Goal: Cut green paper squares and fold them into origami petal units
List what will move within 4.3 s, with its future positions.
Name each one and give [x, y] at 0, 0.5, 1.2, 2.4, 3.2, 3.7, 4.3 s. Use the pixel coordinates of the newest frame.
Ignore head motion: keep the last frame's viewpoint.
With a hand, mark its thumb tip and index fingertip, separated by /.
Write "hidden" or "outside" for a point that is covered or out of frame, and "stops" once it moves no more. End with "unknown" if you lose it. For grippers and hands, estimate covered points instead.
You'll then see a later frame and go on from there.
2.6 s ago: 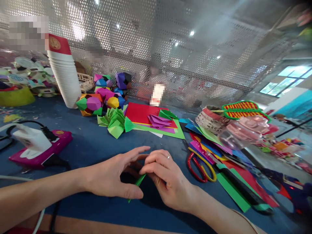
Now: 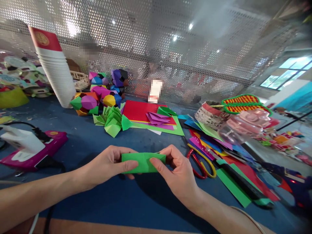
green paper square: [143, 162] [142, 164] [140, 171] [139, 174] [143, 171] stops
left hand: [141, 164]/[144, 162] [140, 165]/[143, 162] [138, 163]/[135, 172] [133, 164]/[126, 169] [133, 183]/[147, 193] [132, 184]/[144, 192] [130, 181]/[143, 190]
right hand: [152, 158]/[159, 163] [151, 159]/[160, 151] [147, 161]/[150, 164] [149, 165]/[151, 170] [146, 171]/[146, 163] [146, 177]/[145, 155] [160, 174]/[154, 150]

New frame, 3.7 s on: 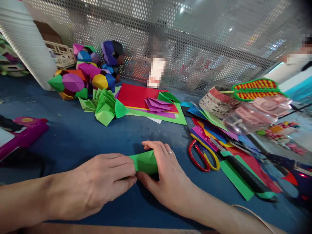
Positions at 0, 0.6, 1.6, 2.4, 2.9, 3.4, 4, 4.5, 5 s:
green paper square: [139, 164] [139, 166] [140, 165] [135, 167] [139, 168] [134, 171] stops
red and yellow handled scissors: [201, 150] [201, 150] [201, 150] [201, 150] [201, 150] [198, 151] [165, 174] [171, 168] [174, 163]
right hand: [143, 170]/[142, 147] [158, 167]/[153, 141] [139, 167]/[142, 152] [138, 170]/[141, 150] [155, 165]/[149, 150] [200, 153]/[200, 144] [152, 168]/[162, 151] unknown

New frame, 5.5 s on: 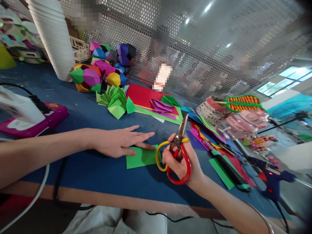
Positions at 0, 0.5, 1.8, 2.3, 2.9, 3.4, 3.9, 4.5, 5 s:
green paper square: [142, 157] [142, 157] [142, 157] [142, 157] [149, 152] [149, 158] [142, 144] [141, 144] [139, 151]
red and yellow handled scissors: [175, 155] [147, 159] [165, 155] [197, 151] [199, 145] stops
left hand: [135, 156]/[158, 135] [131, 151]/[157, 143] [135, 152]/[158, 142] [136, 151]/[160, 135] [145, 130]/[151, 130] [151, 155]/[159, 131] [134, 143]/[148, 125] [145, 143]/[146, 131] [146, 143]/[145, 129]
right hand: [163, 150]/[168, 142] [134, 154]/[139, 144] [154, 150]/[158, 141] [194, 148]/[194, 143] [148, 164]/[148, 142] [164, 152]/[161, 157] [163, 149]/[156, 154] [158, 157]/[148, 156] [152, 169]/[146, 163]

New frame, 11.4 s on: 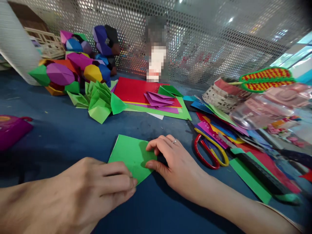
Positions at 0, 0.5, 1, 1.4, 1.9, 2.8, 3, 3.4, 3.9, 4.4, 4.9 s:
green paper square: [132, 158] [130, 157] [132, 156] [133, 163] stops
red and yellow handled scissors: [207, 146] [207, 146] [207, 146] [207, 146] [207, 146] [160, 206] [148, 196] [150, 184] [168, 157] [155, 179] [175, 154]
right hand: [144, 160]/[149, 153] [136, 172]/[140, 164] [137, 173]/[139, 160] [142, 170]/[140, 161] [172, 153]/[166, 150] [137, 184]/[147, 167] [128, 179]/[140, 163] [136, 165]/[140, 157] [156, 144]/[160, 140] [141, 159]/[151, 149] [161, 147]/[165, 139]

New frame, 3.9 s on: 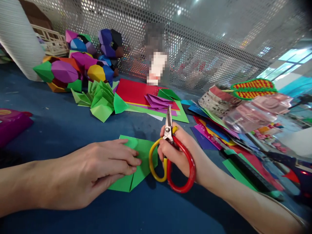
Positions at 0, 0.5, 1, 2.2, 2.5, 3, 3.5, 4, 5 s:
red and yellow handled scissors: [171, 155] [160, 172] [176, 152] [199, 142] stops
left hand: [123, 171]/[138, 177] [125, 171]/[134, 184] [124, 170]/[139, 177] [112, 140]/[135, 146] [110, 183]/[133, 171] [96, 177]/[133, 175] [120, 174]/[127, 183] [134, 168]/[131, 173] [131, 163]/[125, 171]
right hand: [158, 142]/[162, 139] [145, 156]/[155, 146] [163, 146]/[167, 138] [158, 163]/[149, 165] [157, 178]/[139, 179] [158, 180]/[141, 182] [155, 187]/[138, 188] [151, 197]/[132, 195] [151, 198]/[132, 196]

